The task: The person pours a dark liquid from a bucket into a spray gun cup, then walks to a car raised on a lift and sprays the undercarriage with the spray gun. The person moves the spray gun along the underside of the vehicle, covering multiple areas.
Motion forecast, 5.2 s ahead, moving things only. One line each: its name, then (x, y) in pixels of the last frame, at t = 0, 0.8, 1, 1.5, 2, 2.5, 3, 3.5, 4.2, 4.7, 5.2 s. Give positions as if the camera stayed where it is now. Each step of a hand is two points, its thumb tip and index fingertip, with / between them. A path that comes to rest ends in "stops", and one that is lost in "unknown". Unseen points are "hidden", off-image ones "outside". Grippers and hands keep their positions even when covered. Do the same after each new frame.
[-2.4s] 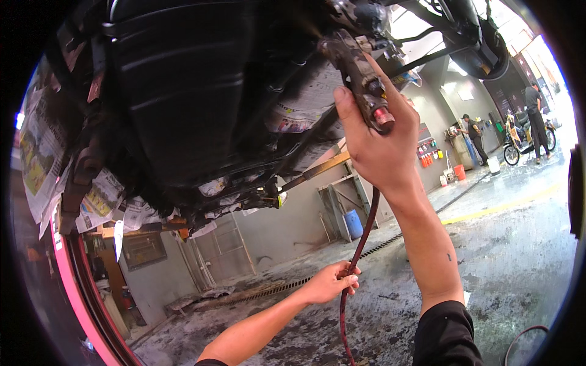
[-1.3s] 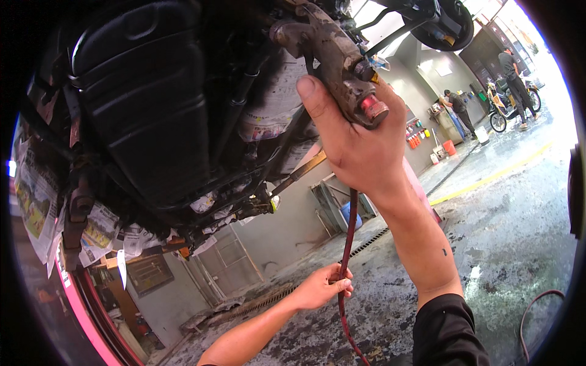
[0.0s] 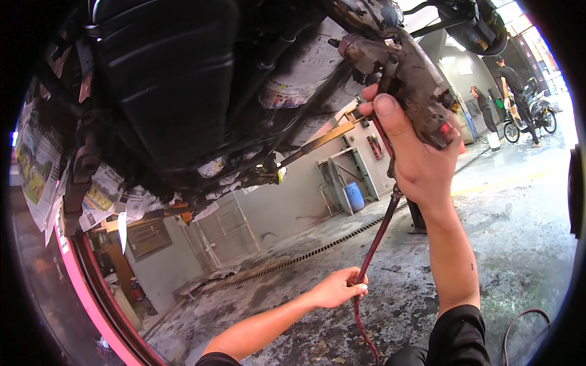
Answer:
paint-stained spray gun with cup: (394, 64) (433, 109) (433, 122) (423, 166) (435, 186) (431, 182) (411, 154) (401, 84) (412, 59) (410, 55) (406, 56)
red air hose: (363, 273) (363, 289) (370, 302) (357, 313) (374, 311) (353, 317) (331, 337) (287, 341) (277, 332) (271, 322) (264, 335)
left hand: (367, 287)/(365, 284) (361, 308)/(359, 305) (370, 321)/(365, 316) (359, 328)/(351, 330) (381, 322)/(378, 326) (360, 328)/(360, 328) (344, 342)/(342, 347) (309, 356)/(309, 362) (308, 352)/(310, 362) (303, 345)/(306, 357) (287, 347)/(287, 359)
right hand: (379, 100)/(374, 89) (433, 160)/(421, 128) (439, 178)/(423, 148) (418, 233)/(419, 187) (437, 219)/(425, 199) (439, 211)/(437, 186) (423, 179)/(415, 156) (410, 91)/(397, 87) (417, 61)/(410, 59) (417, 54)/(408, 55) (411, 58)/(402, 57)

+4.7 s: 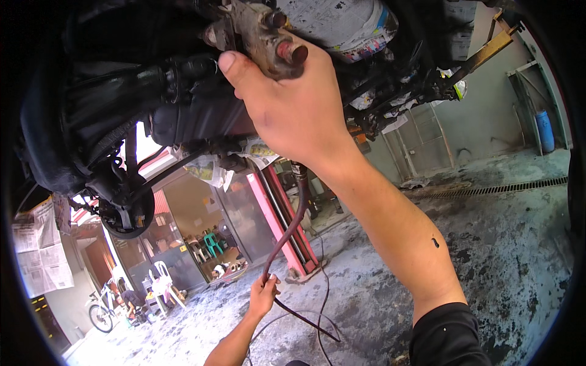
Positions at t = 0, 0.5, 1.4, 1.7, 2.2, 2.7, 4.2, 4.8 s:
paint-stained spray gun with cup: (256, 35) (258, 46) (240, 47) (242, 51) (240, 53) (249, 55) outside hidden
red air hose: (271, 259) (269, 262) (262, 257) (262, 260) (263, 258) (268, 259) (312, 238) (309, 212)
left hand: (274, 276)/(277, 283) (272, 273)/(274, 278) (265, 271)/(268, 278) (265, 272)/(268, 279) (266, 271)/(269, 279) (270, 271)/(273, 278) (311, 255)/(309, 264) (310, 226)/(310, 239)
right hand: (229, 65)/(239, 66) (242, 70)/(251, 63) (217, 79)/(228, 56) (223, 82)/(236, 54) (218, 82)/(238, 48) (233, 88)/(249, 59) outside unknown

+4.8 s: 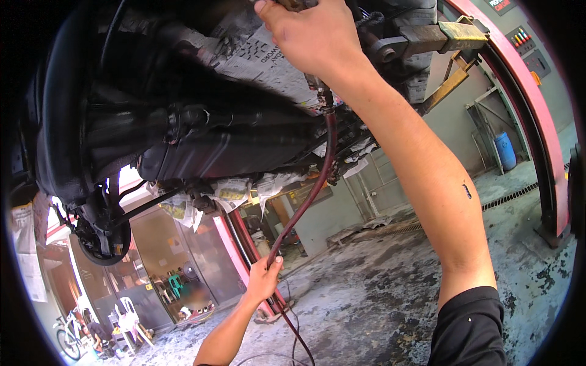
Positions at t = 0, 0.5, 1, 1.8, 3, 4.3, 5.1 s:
paint-stained spray gun with cup: (298, 5) (288, 5) (275, 4) outside outside outside outside
red air hose: (277, 245) (277, 239) (287, 238) (318, 238) (340, 239) (343, 240) (337, 234)
left hand: (280, 257)/(279, 268) (280, 249)/(280, 258) (289, 247)/(288, 256) (317, 247)/(319, 256) (341, 247)/(335, 258) (344, 249)/(340, 260) (338, 243)/(336, 255)
right hand: outside/(279, 4) (259, 6)/(269, 8) (253, 22)/(268, 31) (284, 24)/(299, 19) (299, 31)/outside (284, 29)/outside (270, 27)/outside

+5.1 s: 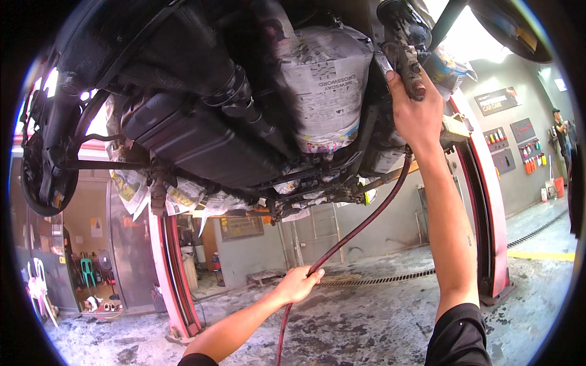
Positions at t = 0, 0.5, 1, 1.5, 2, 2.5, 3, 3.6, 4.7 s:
paint-stained spray gun with cup: (403, 53) (398, 49) (403, 54) (404, 56) (396, 60) (395, 56) (399, 47) (388, 45) (390, 52)
red air hose: (320, 263) (315, 262) (307, 276) (305, 278) (290, 287) (286, 276) (279, 273) (261, 281) (269, 280)
left hand: (322, 271)/(314, 284) (319, 270)/(312, 280) (309, 286)/(302, 298) (309, 288)/(302, 301) (295, 298)/(288, 307) (289, 288)/(283, 298) (284, 286)/(277, 298) (269, 292)/(263, 305) (275, 292)/(268, 304)
right hand: (391, 75)/(404, 57) (387, 66)/(392, 62) (384, 61)/(381, 70) (383, 62)/(382, 65) (376, 69)/(373, 72) (377, 63)/(374, 66) (381, 49)/(375, 54) (368, 47)/(362, 48) (372, 53)/(366, 54)

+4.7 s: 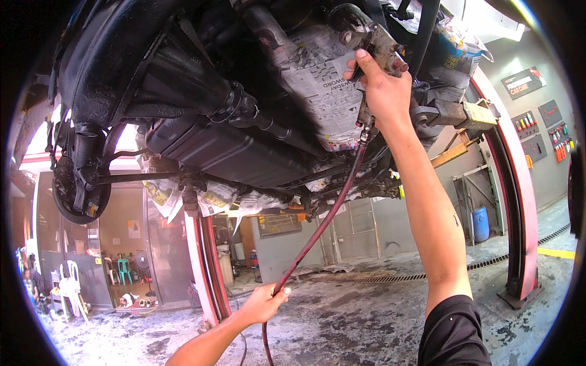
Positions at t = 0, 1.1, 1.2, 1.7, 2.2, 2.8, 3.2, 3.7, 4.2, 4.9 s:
paint-stained spray gun with cup: (377, 44) (384, 63) (381, 65) (364, 85) (353, 97) (332, 101) (341, 100) (388, 98) (385, 107) (343, 141)
red air hose: (285, 277) (275, 284) (272, 286) (261, 295) (256, 298) (253, 297) (258, 297) (258, 294) (266, 301) (249, 316)
left hand: (289, 289)/(283, 300) (279, 298)/(275, 309) (276, 299)/(272, 310) (265, 308)/(260, 319) (260, 311)/(254, 323) (258, 308)/(254, 320) (261, 310)/(256, 322) (263, 309)/(257, 322) (269, 313)/(263, 324) (253, 330)/(248, 340)
right hand: (358, 50)/(353, 51) (370, 69)/(357, 72) (366, 72)/(353, 77) (349, 88)/(339, 91) (336, 109)/(331, 113) (310, 119)/(311, 121) (321, 115)/(318, 117) (370, 104)/(360, 108) (371, 116)/(364, 115) (325, 162)/(324, 147)

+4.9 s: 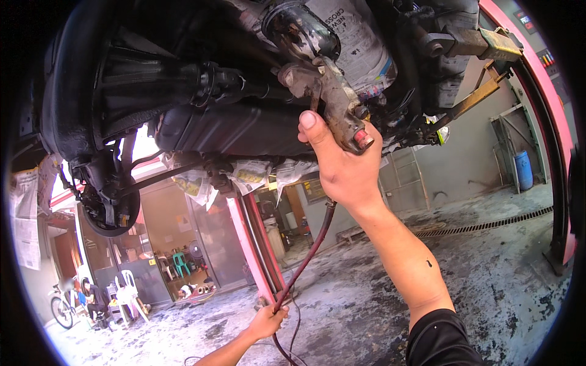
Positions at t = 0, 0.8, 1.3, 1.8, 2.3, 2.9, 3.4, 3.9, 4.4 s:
paint-stained spray gun with cup: (325, 84) (321, 64) (326, 79) (363, 103) (438, 148) (421, 94) (373, 110) (404, 38) (474, 16)
red air hose: (285, 293) (277, 294) (280, 296) (305, 300) (347, 315) (353, 299) (419, 315) (441, 295) (441, 309)
left hand: (288, 307)/(285, 317) (281, 305)/(279, 316) (284, 309)/(279, 319) (303, 327)/(299, 328) (342, 344)/(340, 344) (345, 335)/(344, 333) (317, 153)/(331, 141) (349, 154)/(354, 138) (363, 174)/(364, 158)
right hand: (306, 116)/(306, 98) (298, 89)/(297, 88) (311, 101)/(309, 88) (346, 133)/(342, 126) (430, 191)/(421, 172) (404, 137)/(414, 90) (371, 161)/(379, 106) (402, 89)/(411, 29) (463, 70)/(448, 54)

